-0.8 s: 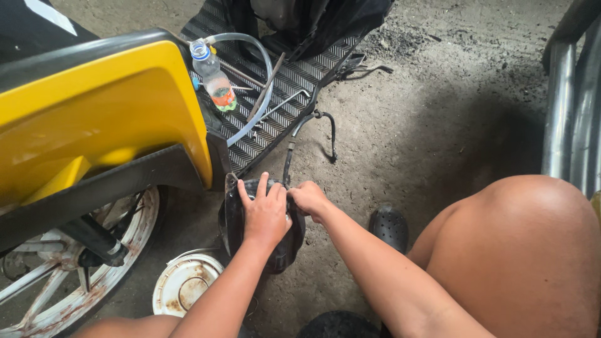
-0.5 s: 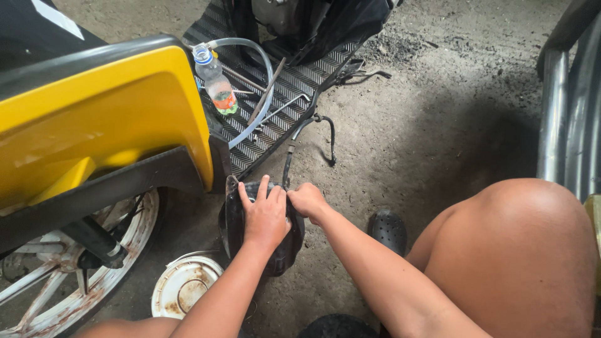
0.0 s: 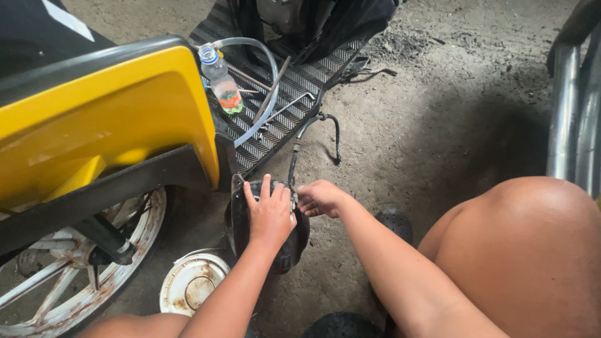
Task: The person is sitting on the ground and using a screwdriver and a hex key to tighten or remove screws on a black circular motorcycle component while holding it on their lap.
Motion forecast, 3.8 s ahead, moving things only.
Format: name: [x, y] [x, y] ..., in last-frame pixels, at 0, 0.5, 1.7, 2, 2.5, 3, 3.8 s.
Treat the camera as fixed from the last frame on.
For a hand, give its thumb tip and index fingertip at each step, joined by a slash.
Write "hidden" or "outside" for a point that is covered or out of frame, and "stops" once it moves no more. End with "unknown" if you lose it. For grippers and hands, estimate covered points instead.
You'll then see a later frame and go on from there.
left hand: [290, 214]/[285, 193] [291, 214]/[288, 190] [293, 214]/[289, 190] [293, 216]/[289, 191] [294, 218]/[288, 194] [297, 224]/[289, 192] [281, 223]/[265, 185]
right hand: [298, 188]/[298, 198] [293, 191]/[302, 194] [302, 198]/[302, 199] [301, 204]/[303, 200] [299, 206]/[303, 200] [301, 199]/[304, 197] [305, 165]/[310, 167]

